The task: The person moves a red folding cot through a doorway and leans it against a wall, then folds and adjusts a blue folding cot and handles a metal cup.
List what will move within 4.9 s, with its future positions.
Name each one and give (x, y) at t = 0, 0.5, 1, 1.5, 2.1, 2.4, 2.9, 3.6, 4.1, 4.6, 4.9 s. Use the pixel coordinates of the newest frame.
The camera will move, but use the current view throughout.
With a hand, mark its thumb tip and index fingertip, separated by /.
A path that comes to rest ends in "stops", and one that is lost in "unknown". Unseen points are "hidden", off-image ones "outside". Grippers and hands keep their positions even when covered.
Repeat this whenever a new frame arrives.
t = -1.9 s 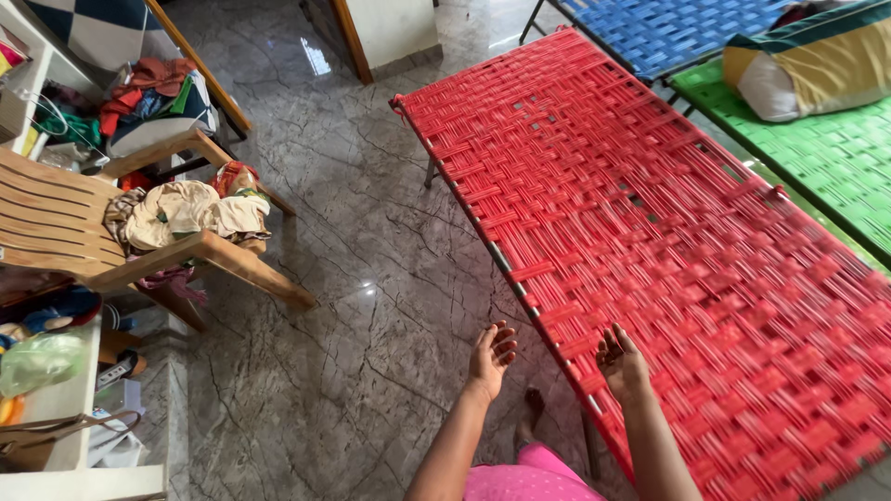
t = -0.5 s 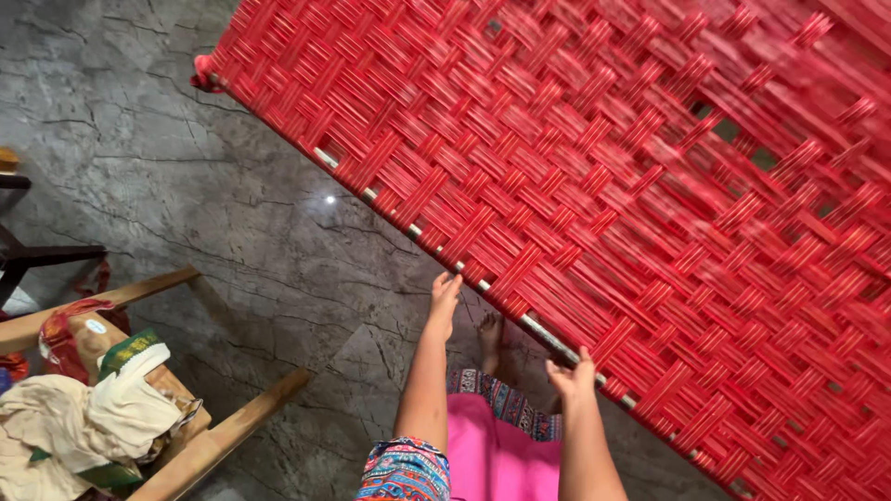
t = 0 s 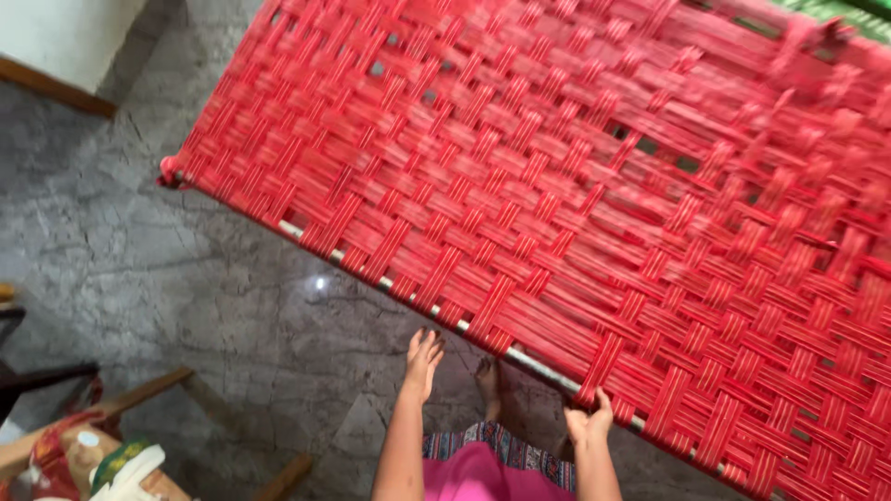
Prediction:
red woven folding cot: (578, 195) (553, 361) (560, 459) outside outside (674, 470) (720, 366) (701, 343) (678, 335) stops
left hand: (431, 332)/(427, 324) (407, 414)/(413, 391) (424, 487)/(433, 455) outside outside outside (741, 438)/(781, 418) (721, 376)/(763, 341) outside outside outside
right hand: (600, 378)/(589, 368) outside/(599, 488) outside outside outside outside/(661, 488) (703, 391)/(722, 377) (683, 399)/(708, 380) outside outside outside

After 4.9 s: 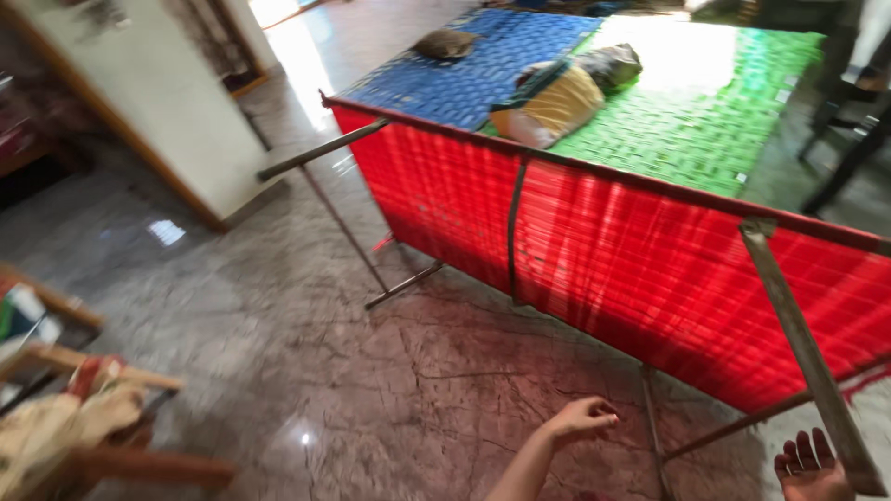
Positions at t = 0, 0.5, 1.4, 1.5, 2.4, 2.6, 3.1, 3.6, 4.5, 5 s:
red woven folding cot: (529, 234) (543, 243) (537, 298) (540, 308) (590, 419) (607, 471) outside outside outside outside
left hand: (620, 416)/(620, 412) (806, 397)/(761, 378) outside outside outside outside outside unknown
right hand: (833, 434)/(818, 422) (823, 402)/(778, 401) outside outside outside outside outside unknown

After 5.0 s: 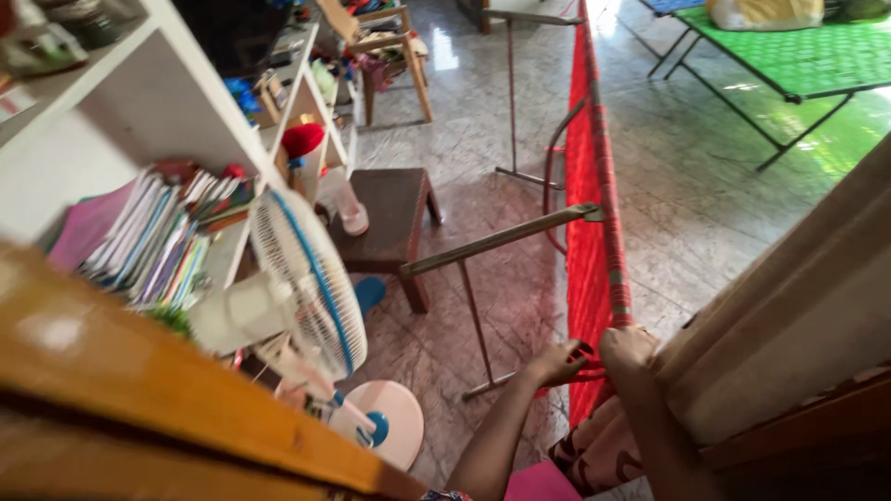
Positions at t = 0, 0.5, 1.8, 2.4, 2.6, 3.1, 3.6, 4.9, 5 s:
red woven folding cot: (588, 188) (606, 234) outside outside outside hidden hidden hidden hidden
left hand: (589, 361)/(587, 348) (626, 462)/(623, 452) outside outside outside unknown
right hand: (609, 346)/(616, 345) (618, 387)/(622, 386) outside outside outside outside unknown

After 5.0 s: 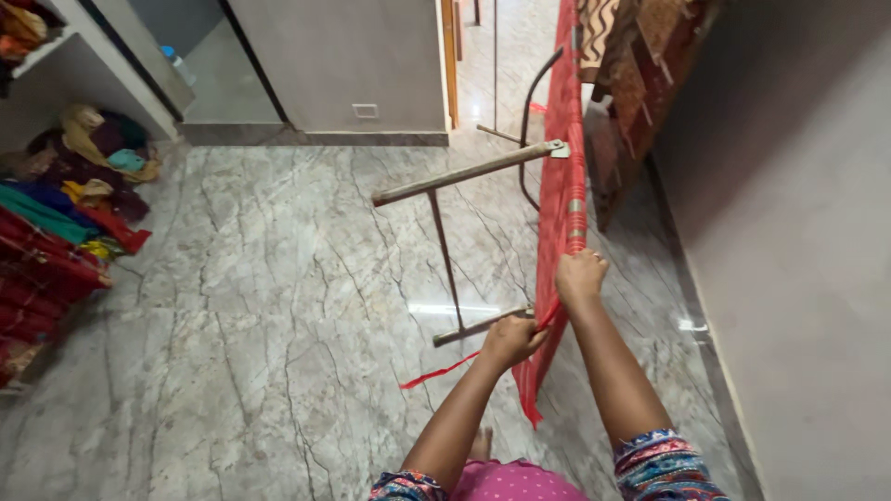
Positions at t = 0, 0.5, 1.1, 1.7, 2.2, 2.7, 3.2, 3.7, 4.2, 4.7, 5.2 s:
red woven folding cot: (562, 139) (606, 231) (613, 293) (683, 363) (757, 400) (670, 287) (670, 287) (670, 287) (590, 174) (583, 156) (583, 128)
left hand: (548, 332)/(533, 335) (540, 412)/(535, 370) (465, 370)/(447, 351) outside outside outside (378, 339)/(377, 341) (403, 223)/(407, 229) (421, 144)/(425, 151) (458, 95)/(459, 102) (518, 91)/(516, 97)
right hand: (568, 262)/(573, 265) (635, 413)/(633, 416) outside outside outside outside (425, 340)/(430, 328) (473, 201)/(473, 197) (555, 126)/(589, 133) (569, 166)/(597, 167) (572, 109)/(606, 106)

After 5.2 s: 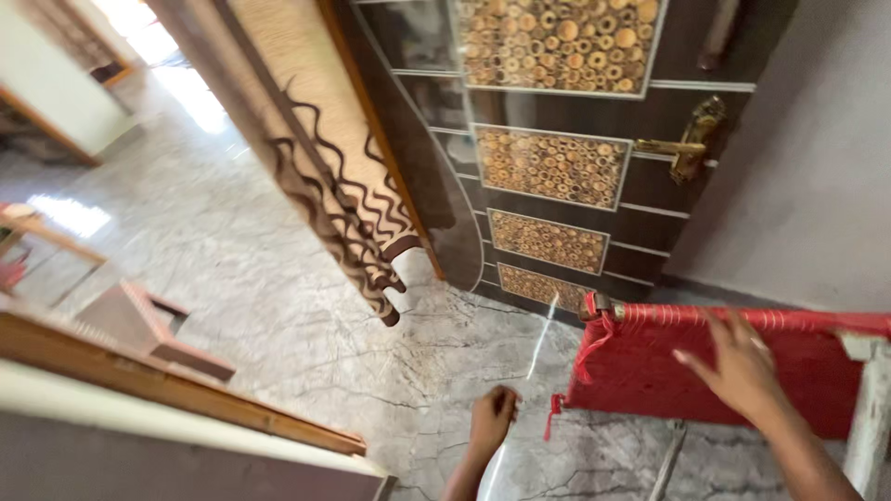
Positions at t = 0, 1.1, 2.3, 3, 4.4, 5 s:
red woven folding cot: (766, 369) outside outside (823, 426) (866, 212) (841, 143)
dark brown door with patterned panels: (557, 125) (552, 44) (465, 127) (373, 161) (424, 99) (424, 99)
left hand: (511, 394)/(515, 401) (682, 187)/(681, 154) (531, 316)/(515, 266) (430, 375)/(377, 340) (632, 252)/(627, 248) (628, 174)/(629, 171)
right hand: (676, 356)/(704, 307) (600, 300)/(605, 290) (601, 375)/(603, 369) (599, 351)/(605, 345) (612, 189)/(635, 187) (622, 117)/(640, 115)

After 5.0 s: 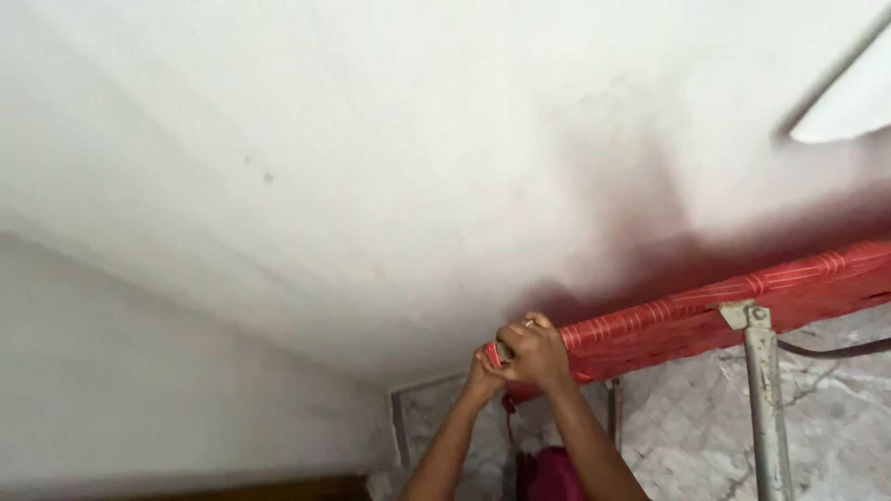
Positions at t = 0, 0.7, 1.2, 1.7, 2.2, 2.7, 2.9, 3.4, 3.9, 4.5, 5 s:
red woven folding cot: (780, 303) (853, 235) (861, 241) (889, 238) outside outside outside outside outside outside outside
left hand: (514, 363)/(511, 356) (497, 342)/(498, 293) (540, 371)/(554, 315) (633, 293)/(651, 266) (661, 295)/(663, 270) (649, 288)/(650, 252) (642, 284)/(648, 250) (808, 232)/(772, 195) (812, 215)/(778, 185) (818, 220)/(782, 163) (794, 218)/(766, 168)
right hand: (482, 356)/(504, 341) (490, 319)/(498, 285) (627, 346)/(643, 338) (748, 469)/outside (774, 481)/outside outside outside outside outside outside outside

